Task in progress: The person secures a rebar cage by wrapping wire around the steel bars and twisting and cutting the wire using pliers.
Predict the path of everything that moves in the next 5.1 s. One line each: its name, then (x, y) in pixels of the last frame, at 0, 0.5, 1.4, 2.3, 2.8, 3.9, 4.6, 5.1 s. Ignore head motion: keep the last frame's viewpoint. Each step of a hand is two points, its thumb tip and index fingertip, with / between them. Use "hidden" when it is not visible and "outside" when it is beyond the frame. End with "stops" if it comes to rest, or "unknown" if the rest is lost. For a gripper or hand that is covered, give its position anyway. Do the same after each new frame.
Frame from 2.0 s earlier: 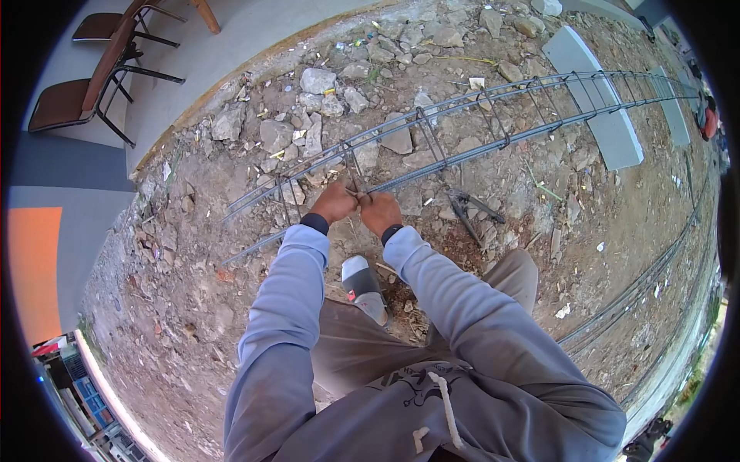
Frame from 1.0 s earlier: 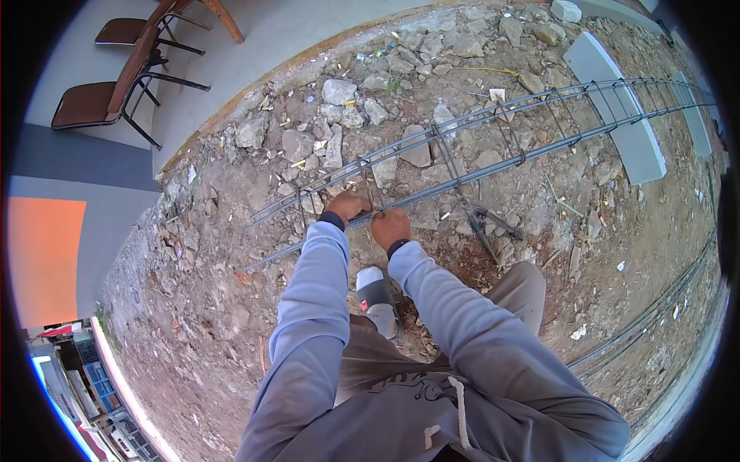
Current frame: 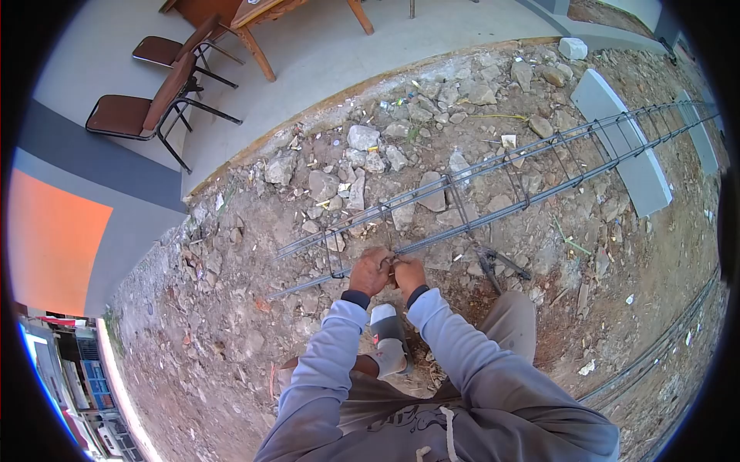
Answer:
dark steel pliers: (494, 262) (494, 262) (494, 262) (499, 263) (487, 259) (421, 288) (416, 288) (429, 297)
left hand: (386, 264)/(389, 256) (394, 248)/(386, 248) (395, 255)/(388, 258) (396, 256)/(379, 257) (391, 251)/(399, 255) (392, 264)/(396, 264) (390, 264)/(399, 270) (415, 261)/(418, 269)
right hand: (395, 261)/(387, 264) (396, 278)/(393, 280) (412, 257)/(418, 261) (491, 277)/(505, 265) (492, 274)/(499, 269) (422, 306)/(422, 295) (410, 290)/(414, 299) (419, 312)/(435, 301)

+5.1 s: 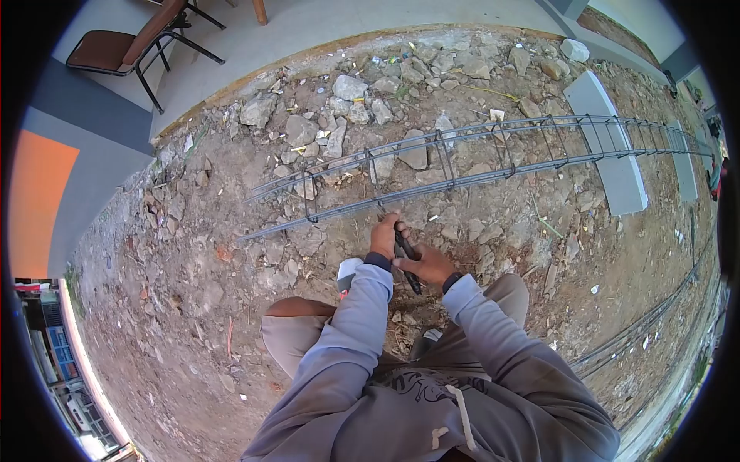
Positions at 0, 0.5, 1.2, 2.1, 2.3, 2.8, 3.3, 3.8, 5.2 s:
dark steel pliers: (406, 252) (407, 251) (397, 248) (407, 248) (459, 249) (487, 226) stops
thin tie wire: hidden hidden hidden (396, 224) (425, 228) (459, 221) (451, 188) (448, 181) (441, 184)
left hand: (396, 212)/(398, 221) (390, 215)/(402, 223) (395, 211)/(396, 232) (399, 223)/(391, 228) (415, 212)/(421, 215) (461, 203)/(448, 201) (444, 171)/(438, 168) (453, 157)/(451, 171) (446, 191)/(443, 189)
right hand: (398, 265)/(412, 257) (411, 256)/(403, 271) (391, 264)/(402, 266) (408, 266)/(407, 273) (465, 246)/(456, 250) (464, 233)/(462, 225) (459, 209)/(454, 194) (452, 200)/(448, 187) (447, 192)/(441, 182)

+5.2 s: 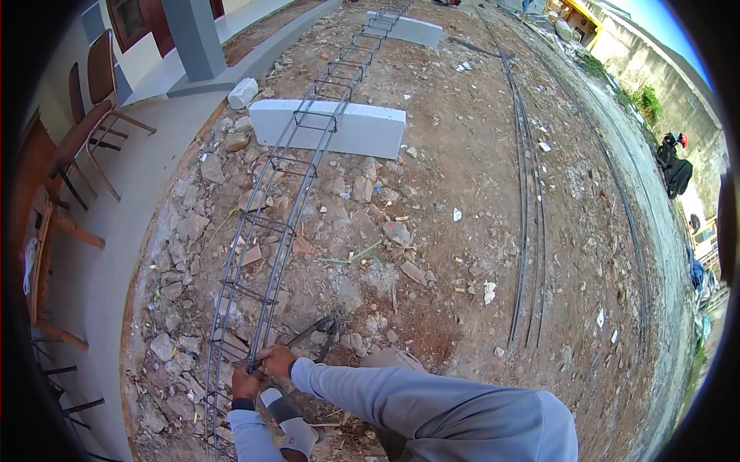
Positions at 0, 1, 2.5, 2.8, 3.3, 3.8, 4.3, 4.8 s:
left hand: (261, 369)/(260, 367) (249, 361)/(262, 368) (244, 363)/(245, 362) (248, 370)/(244, 365) (267, 380)/(253, 366) (265, 372)/(253, 369) (258, 370)/(254, 367) (255, 370)/(249, 363)
right hand: (266, 362)/(256, 360) (262, 358)/(256, 357) (252, 364)/(261, 364) (253, 364)/(260, 362) (271, 375)/(273, 370) (249, 385)/(252, 381) (267, 361)/(273, 356) (325, 325)/(336, 329)

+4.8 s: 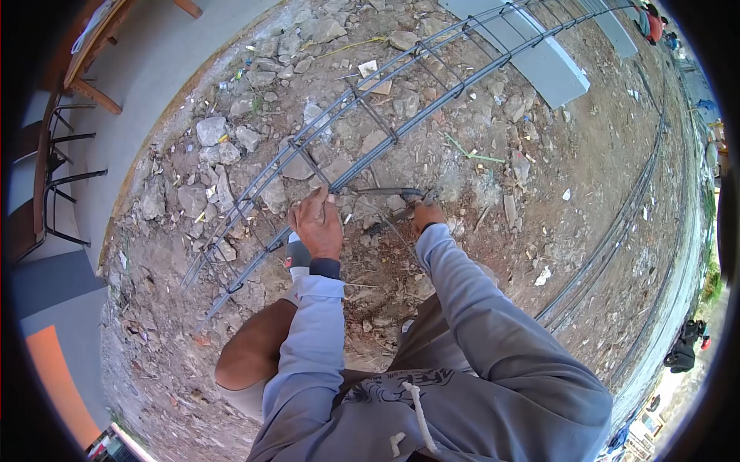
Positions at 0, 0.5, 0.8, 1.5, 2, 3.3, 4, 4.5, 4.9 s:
dark steel pliers: (410, 196) (422, 188) (483, 164) (373, 192) (364, 188) (376, 235) (377, 218) (381, 222) (386, 224)
left hand: (330, 200)/(326, 188) (320, 203)/(326, 200) (325, 192)/(346, 183) (323, 193)/(339, 190) (318, 193)/(340, 194) (346, 195)/(363, 193) (341, 184)/(360, 188) (351, 185)/(362, 190) (353, 180)/(362, 192)
right hand: (411, 197)/(416, 208) (424, 192)/(429, 194) (490, 173)/(492, 162) (369, 218)/(364, 218) (398, 209)/(376, 163) (371, 236)/(379, 253) (395, 242)/(407, 235) (387, 258)/(411, 215) (394, 244)/(408, 229)

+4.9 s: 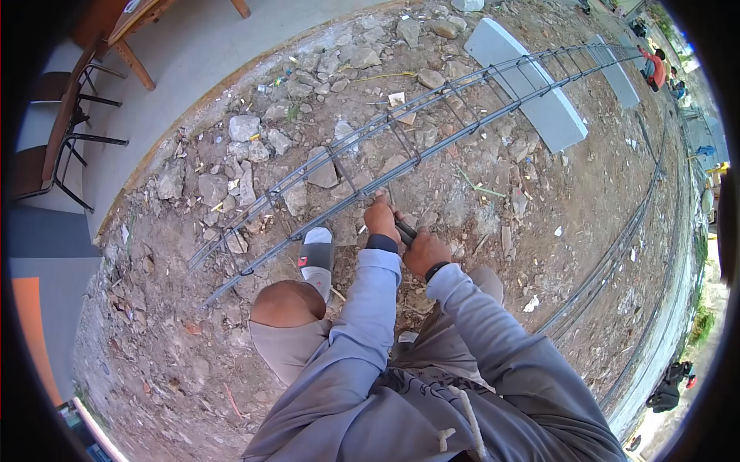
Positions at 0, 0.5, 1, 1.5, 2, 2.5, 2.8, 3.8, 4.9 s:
dark steel pliers: (405, 231) (402, 237) (406, 221) (404, 219) (392, 224) (414, 209) (433, 212) (501, 187) (501, 187)
thin tie wire: hidden hidden hidden hidden hidden hidden hidden (647, 190) (423, 165)
left hand: (379, 191)/(386, 202) (372, 196)/(385, 204) (381, 193)/(393, 199) (384, 187)/(391, 202) (384, 191)/(393, 203) (422, 190)/(423, 191) (431, 190)/(436, 196) (547, 157)/(537, 152) (417, 157)/(407, 152)
right hand: (410, 249)/(422, 238) (400, 252)/(405, 264) (424, 251)/(436, 220) (419, 239)/(431, 226) (411, 246)/(418, 243) (439, 236)/(440, 244) (460, 244)/(457, 251) (636, 211)/(632, 201) (432, 179)/(427, 170)

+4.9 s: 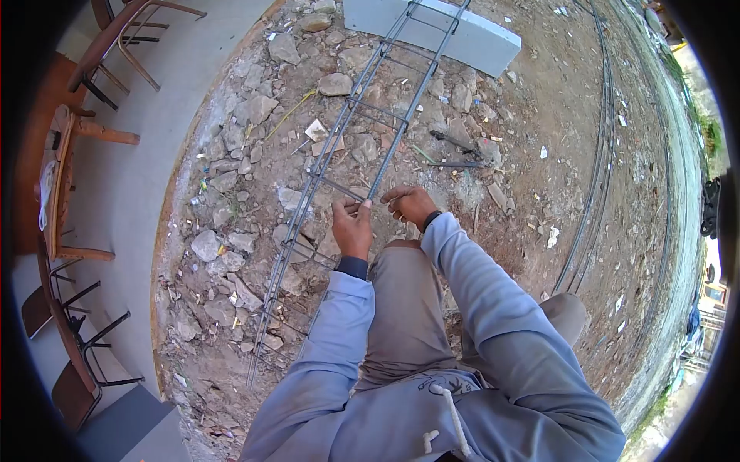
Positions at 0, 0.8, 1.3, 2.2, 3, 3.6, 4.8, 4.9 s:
thin tie wire: (376, 203) (368, 201) (368, 201) (366, 209) (360, 210) stops
left hand: (365, 202)/(353, 203) (361, 209)/(360, 195) (351, 195)/(363, 201) (371, 217)/(364, 215) (351, 208)/(358, 203) (349, 216)/(353, 211) (349, 204)/(351, 196) (351, 201)/(353, 194)
right hand: (393, 209)/(383, 202) (376, 202)/(370, 198) (382, 202)/(374, 198) (371, 211)/(382, 208) (367, 214)/(375, 209) (373, 212)/(380, 208) stops

